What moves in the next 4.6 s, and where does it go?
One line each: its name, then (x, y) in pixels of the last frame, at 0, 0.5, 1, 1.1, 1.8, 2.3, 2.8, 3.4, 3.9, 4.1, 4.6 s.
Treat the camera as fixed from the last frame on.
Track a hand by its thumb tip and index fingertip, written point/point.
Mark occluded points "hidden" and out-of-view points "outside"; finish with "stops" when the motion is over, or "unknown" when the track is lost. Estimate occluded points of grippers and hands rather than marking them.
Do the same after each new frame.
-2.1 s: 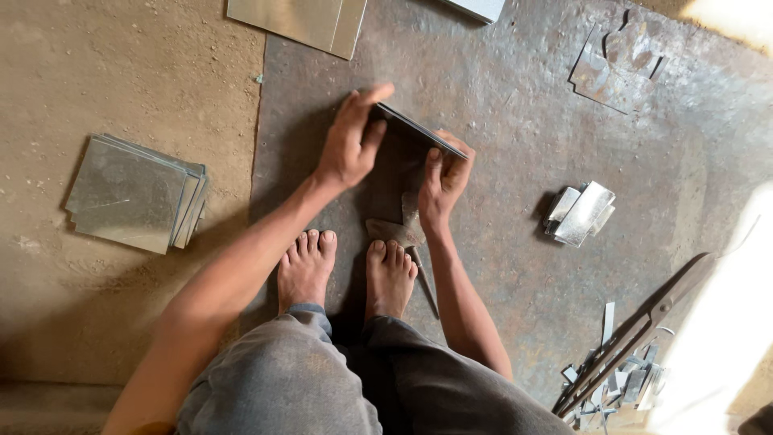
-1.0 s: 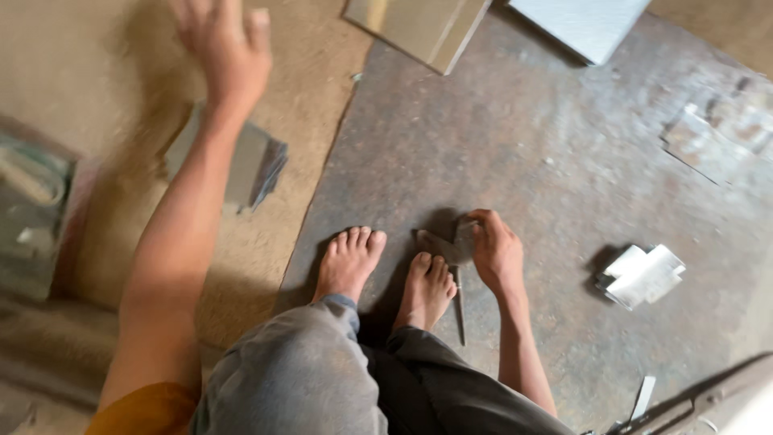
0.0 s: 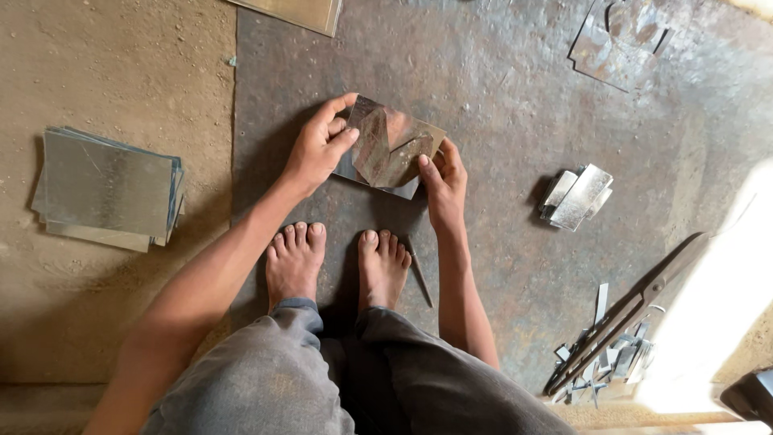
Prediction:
rusty heart-shaped template: (389, 151) (387, 148) (387, 148) (387, 148) (386, 209) (375, 203) stops
shiny rectangular metal sheet: (386, 146) (385, 146) (387, 146) (387, 146) (387, 203) (375, 198) stops
pointed metal scriber: (419, 272) (419, 272) (419, 272) (419, 272) (454, 282) (443, 195) (370, 178) (367, 202) (469, 211) (462, 222) (413, 257)
left hand: (354, 132)/(355, 99) (352, 129)/(354, 93) (351, 123)/(355, 90) (352, 123)/(357, 91) (384, 178)/(405, 164) (404, 255)/(400, 226) (394, 253)/(395, 235) (392, 255)/(392, 239) (397, 251)/(392, 237) (384, 251)/(378, 237) (361, 215)/(357, 210)
right hand: (425, 157)/(431, 133) (426, 151)/(429, 135) (423, 154)/(429, 135) (421, 153)/(429, 133) (455, 288)/(456, 292) (406, 182)/(411, 177) (358, 211)/(357, 205) (365, 214)/(360, 208) (431, 199)/(433, 193) (427, 202)/(430, 199) (392, 231)/(396, 229)

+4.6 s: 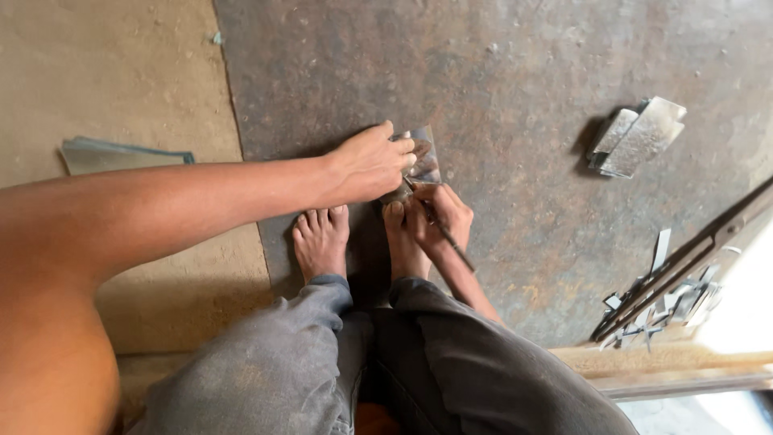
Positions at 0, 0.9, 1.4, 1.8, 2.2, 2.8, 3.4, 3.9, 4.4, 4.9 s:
rusty heart-shaped template: (408, 163) (407, 172) (424, 184) stops
shiny rectangular metal sheet: (411, 157) (405, 174) (424, 182) (412, 185) (412, 185) (412, 185) (412, 185) (411, 186) (485, 120) (419, 65)
shiny rectangular metal sheets: hidden hidden hidden hidden hidden hidden hidden outside outside (422, 55)
pointed metal scriber: (441, 227) (558, 246) (535, 187) (453, 201) (446, 136) (509, 205) (475, 271) (458, 240) stops
left hand: (386, 179)/(381, 174) (415, 130)/(413, 131) (388, 192)/(384, 179) (439, 247)/(458, 221) (420, 221)/(435, 189) (412, 219)/(417, 200) (413, 214)/(422, 190) (264, 7)/outside outside (366, 57)/(356, 11)
right hand: (419, 197)/(423, 195) (530, 202)/(536, 198) (482, 170)/(485, 163) (430, 201)/(418, 192) (422, 153)/(426, 148) (469, 187)/(477, 184) (446, 232)/(453, 234) (454, 159)/(459, 135) (548, 112)/(535, 107) (464, 79)/(474, 66)

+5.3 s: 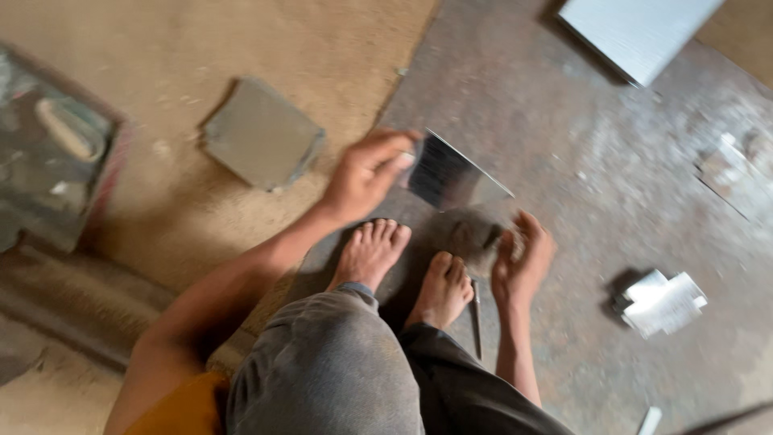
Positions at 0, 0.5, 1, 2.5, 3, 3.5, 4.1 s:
rusty heart-shaped template: (469, 239) (486, 257) (511, 233) hidden hidden hidden hidden
shiny rectangular metal sheet: (453, 175) (217, 112) (256, 136) stops
shiny rectangular metal sheets: (453, 175) (220, 111) (260, 131) hidden hidden hidden hidden
ornate rusty speckled template: (739, 179) (739, 179) (739, 179) (709, 184) (576, 173) (542, 182) (497, 211)
light grey galvanized sheet: (638, 27) (638, 27) (638, 27) (632, 44) hidden hidden (504, 190)
left hand: (404, 153)/(412, 137) (193, 150)/(196, 147) (257, 171)/(234, 154) (664, 69)/(637, 46) unknown
right hand: (509, 236)/(524, 218) (523, 248)/(528, 242) (541, 236)/(543, 226) (691, 194)/outside (597, 193)/(615, 185) (574, 219)/(582, 205) (523, 221)/(531, 199)

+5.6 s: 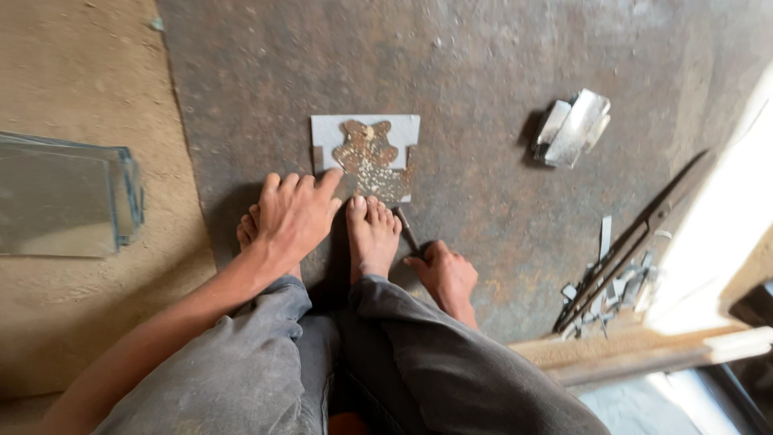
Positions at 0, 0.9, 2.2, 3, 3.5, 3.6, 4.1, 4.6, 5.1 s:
pointed metal scriber: (408, 234) (450, 246) (450, 250) (380, 252) (373, 259) (375, 261) (368, 254) (370, 254) (403, 134)
left hand: (341, 205)/(340, 175) (390, 222)/(390, 192) (383, 225)/(389, 199) (331, 180)/(294, 115) (336, 188)/(284, 112) (336, 189)/(286, 113) (335, 186)/(289, 109) (338, 187)/(293, 110) (332, 162)/(305, 87)
right hand: (415, 253)/(431, 254) (429, 222)/(432, 223) (415, 216)/(424, 222) (347, 228)/(357, 232) (335, 234)/(342, 235) (338, 233)/(344, 234) (334, 223)/(340, 225) (343, 225)/(346, 226) (363, 142)/(373, 139)

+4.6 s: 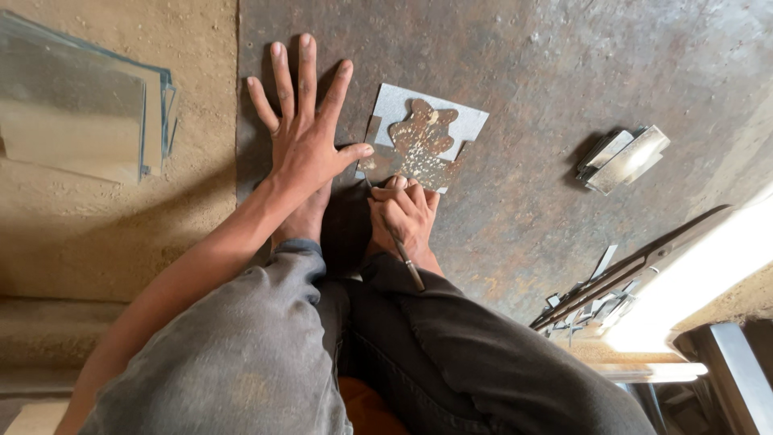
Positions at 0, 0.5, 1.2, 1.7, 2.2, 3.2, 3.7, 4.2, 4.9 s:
pointed metal scriber: (397, 239) (465, 125) (434, 170) (429, 184) (449, 176) (435, 108) (487, 107) (512, 100) (512, 131)
left hand: (370, 154)/(348, 63) (371, 127)/(368, 41) (368, 137)/(367, 48) (370, 143)/(369, 56) (370, 136)/(371, 84) (411, 176)/(463, 152) (398, 171)/(457, 152) (425, 195)/(457, 149) (418, 185)/(453, 149)
right hand: (370, 198)/(375, 201) (413, 118)/(424, 116) (393, 140)/(407, 142) (393, 152)/(407, 156) (411, 165)/(411, 156) (430, 114)/(421, 118) (445, 93)/(450, 103) (438, 102)/(451, 96) (452, 122)/(461, 119)

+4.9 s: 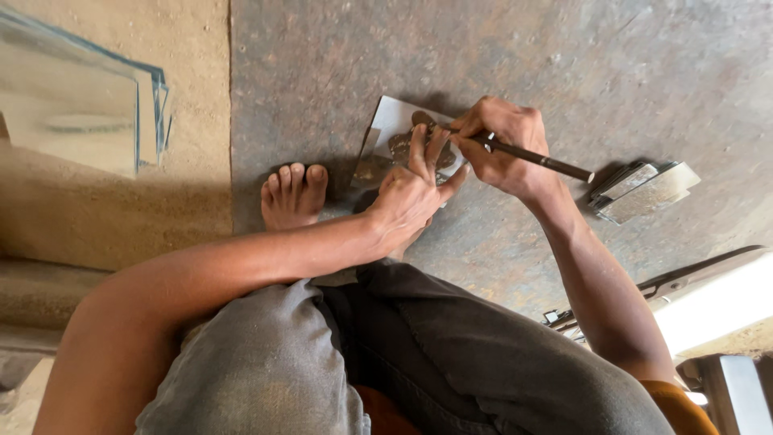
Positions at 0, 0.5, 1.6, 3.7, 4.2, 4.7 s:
pointed metal scriber: (522, 153) (512, 186) (484, 214) (453, 245) stops
light grey galvanized sheet: (408, 143) (408, 143) (408, 143) outside (524, 35) (541, 42)
left hand: (422, 190)/(463, 157) (422, 204)/(451, 159) (420, 184)/(437, 153) unknown
right hand: (460, 134)/(470, 133) (473, 144)/(485, 148) (447, 181)/(456, 182) (643, 21)/(626, 8) (576, 39)/(602, 9) (593, 53)/(616, 30)

